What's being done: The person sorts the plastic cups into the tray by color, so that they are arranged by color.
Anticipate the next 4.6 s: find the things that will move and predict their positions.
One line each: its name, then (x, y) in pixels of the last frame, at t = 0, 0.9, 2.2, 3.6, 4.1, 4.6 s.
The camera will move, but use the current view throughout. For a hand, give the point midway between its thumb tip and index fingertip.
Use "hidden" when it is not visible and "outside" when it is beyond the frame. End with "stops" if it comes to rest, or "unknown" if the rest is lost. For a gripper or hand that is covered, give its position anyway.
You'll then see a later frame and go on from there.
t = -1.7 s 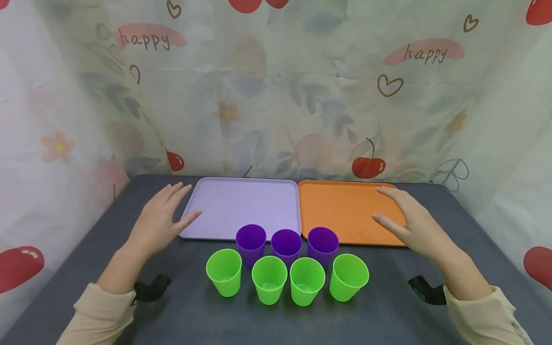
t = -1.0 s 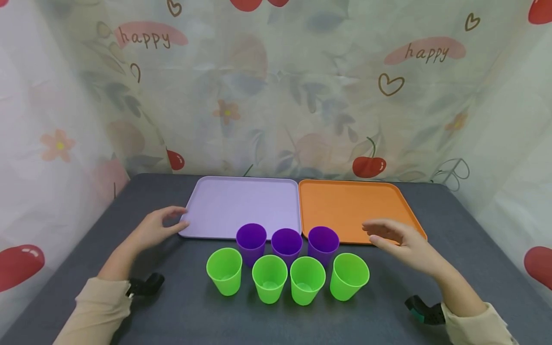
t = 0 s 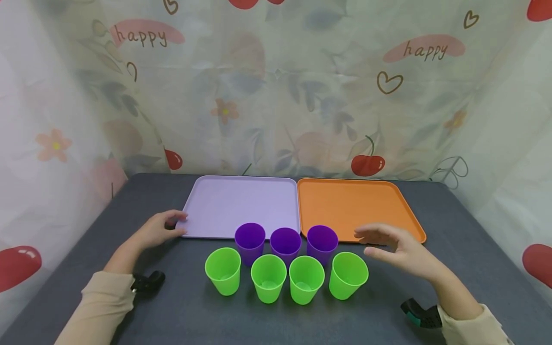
green plastic cup: (348, 275) (348, 275) (358, 263) (348, 214) (320, 200) (291, 194)
right hand: (358, 238) (345, 263) (353, 255) (344, 208) (315, 194) (286, 186)

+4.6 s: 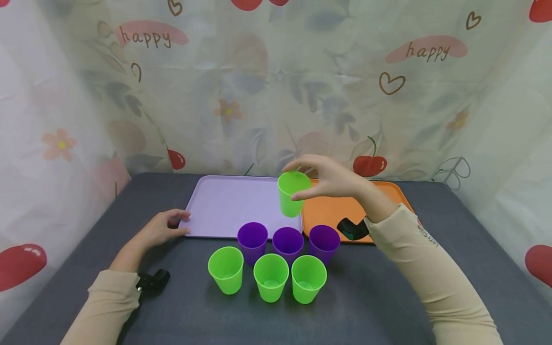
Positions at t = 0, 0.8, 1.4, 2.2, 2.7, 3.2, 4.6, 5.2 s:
green plastic cup: (293, 194) (249, 193) (218, 199) (206, 207) (207, 212) stops
right hand: (289, 186) (243, 185) (213, 190) (202, 197) (202, 203) (203, 192) (311, 240) (308, 263)

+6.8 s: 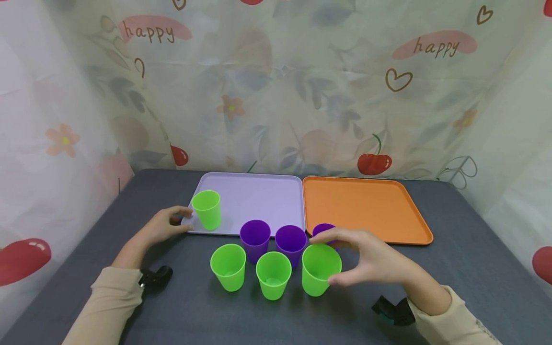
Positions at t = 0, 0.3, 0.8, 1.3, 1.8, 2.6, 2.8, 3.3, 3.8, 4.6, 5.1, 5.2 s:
green plastic cup: (320, 269) (321, 261) (320, 238) (306, 211) (293, 196) (275, 193) (272, 192) (267, 189) (252, 195) (242, 199) (237, 204) (236, 206)
right hand: (318, 258) (319, 250) (320, 225) (306, 199) (292, 183) (272, 182) (268, 182) (263, 178) (248, 185) (238, 188) (232, 194) (231, 195)

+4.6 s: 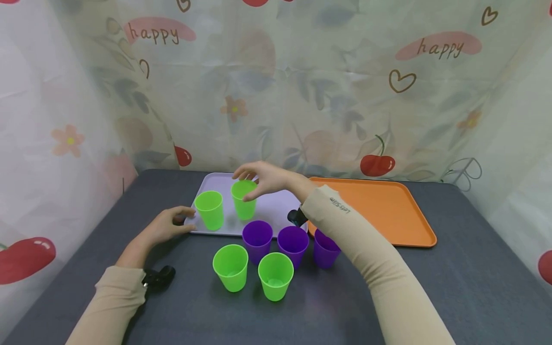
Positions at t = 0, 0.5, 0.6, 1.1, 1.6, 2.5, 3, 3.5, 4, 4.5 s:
green plastic cup: (245, 199) (240, 205) (239, 206) stops
right hand: (240, 189) (234, 194) (233, 196) (233, 197) (233, 198) (250, 184) (267, 206) (279, 222) (283, 240) (280, 258)

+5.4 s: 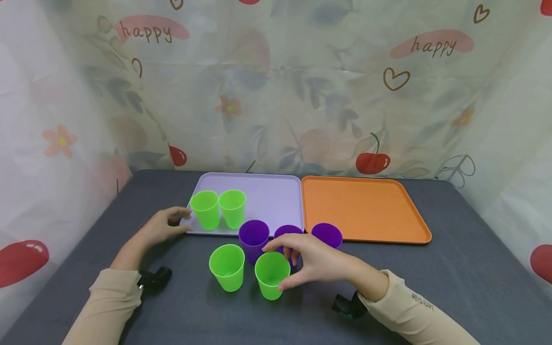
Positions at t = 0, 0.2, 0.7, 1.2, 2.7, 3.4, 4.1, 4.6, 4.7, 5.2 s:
green plastic cup: (272, 275) (272, 275) (272, 275) (274, 272) (278, 251) (280, 227) (283, 207) (281, 198) (280, 197) (277, 195)
right hand: (272, 266) (271, 266) (270, 264) (272, 259) (279, 237) (282, 213) (284, 193) (282, 185) (281, 184) (277, 182)

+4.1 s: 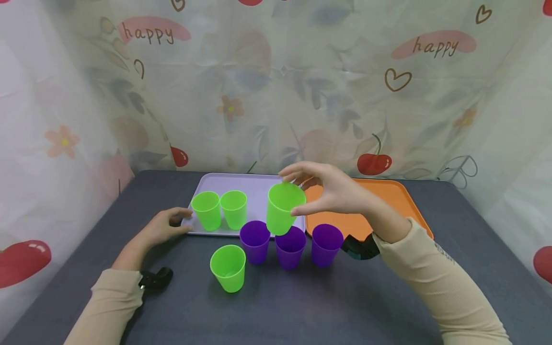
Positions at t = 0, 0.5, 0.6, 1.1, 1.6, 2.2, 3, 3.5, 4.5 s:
green plastic cup: (284, 208) (282, 199) (282, 198) (278, 196) (274, 196) (271, 196) (265, 201) (263, 205) (261, 208)
right hand: (285, 194) (283, 186) (282, 185) (278, 183) (273, 184) (269, 183) (262, 188) (259, 193) (258, 197)

